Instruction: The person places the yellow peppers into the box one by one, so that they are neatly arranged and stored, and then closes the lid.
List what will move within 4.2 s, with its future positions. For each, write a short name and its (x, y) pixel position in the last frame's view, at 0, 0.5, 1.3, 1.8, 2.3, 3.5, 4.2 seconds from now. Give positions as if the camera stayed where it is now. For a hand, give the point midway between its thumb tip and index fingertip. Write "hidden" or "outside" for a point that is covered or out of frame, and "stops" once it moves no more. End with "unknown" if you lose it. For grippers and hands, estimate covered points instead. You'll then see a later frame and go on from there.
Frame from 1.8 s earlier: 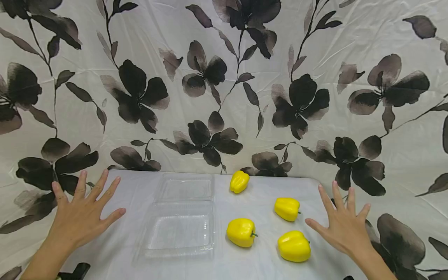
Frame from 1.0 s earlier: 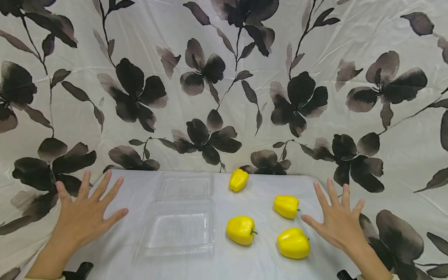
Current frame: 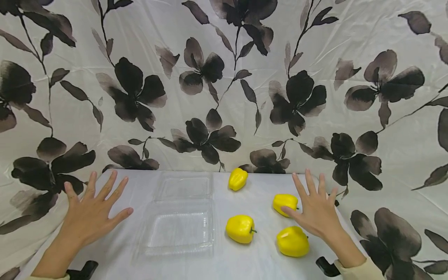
left hand: (126, 193) (130, 195) (134, 199) (134, 202) (137, 208) (140, 220) (140, 225)

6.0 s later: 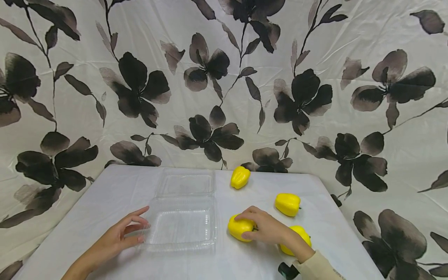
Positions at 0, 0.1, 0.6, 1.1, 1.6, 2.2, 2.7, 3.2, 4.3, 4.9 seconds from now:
yellow bell pepper: (242, 228) (242, 228) (241, 226) (239, 216) (230, 207) (212, 203) (199, 203) (187, 203) (171, 208) (167, 211)
right hand: (231, 226) (232, 226) (233, 225) (231, 216) (223, 207) (206, 202) (192, 202) (181, 202) (166, 207) (163, 210)

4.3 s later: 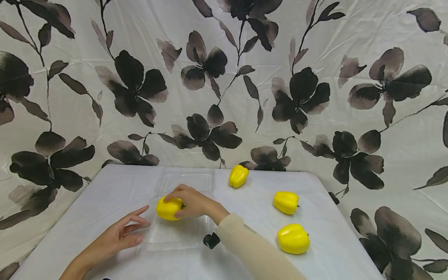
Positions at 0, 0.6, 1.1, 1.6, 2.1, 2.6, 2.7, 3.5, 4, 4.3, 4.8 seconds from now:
right hand: (165, 207) (162, 210) (161, 211) (161, 211) (161, 211) (161, 211) (161, 211) (187, 202) (211, 202) (231, 202) (256, 209)

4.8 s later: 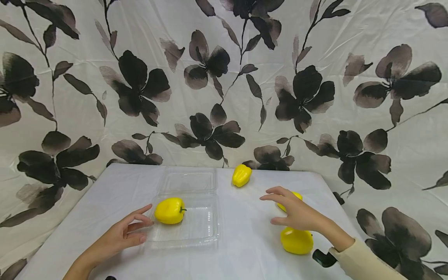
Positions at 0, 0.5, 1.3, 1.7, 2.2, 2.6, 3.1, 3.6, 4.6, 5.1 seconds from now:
yellow bell pepper: (297, 240) (297, 240) (297, 240) (297, 239) (297, 240) (297, 239) (294, 238) (288, 231) (273, 221) (258, 217)
right hand: (258, 209) (272, 218) (287, 237) (288, 241) (289, 241) (289, 240) (286, 238) (280, 231) (266, 222) (252, 218)

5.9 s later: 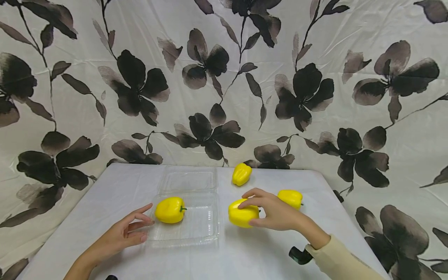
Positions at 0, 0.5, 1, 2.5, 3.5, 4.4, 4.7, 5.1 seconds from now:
yellow bell pepper: (244, 213) (234, 212) (221, 210) (188, 218) (177, 225) (169, 228) stops
right hand: (238, 214) (228, 212) (215, 211) (183, 219) (171, 224) (163, 227) (161, 228) (160, 229)

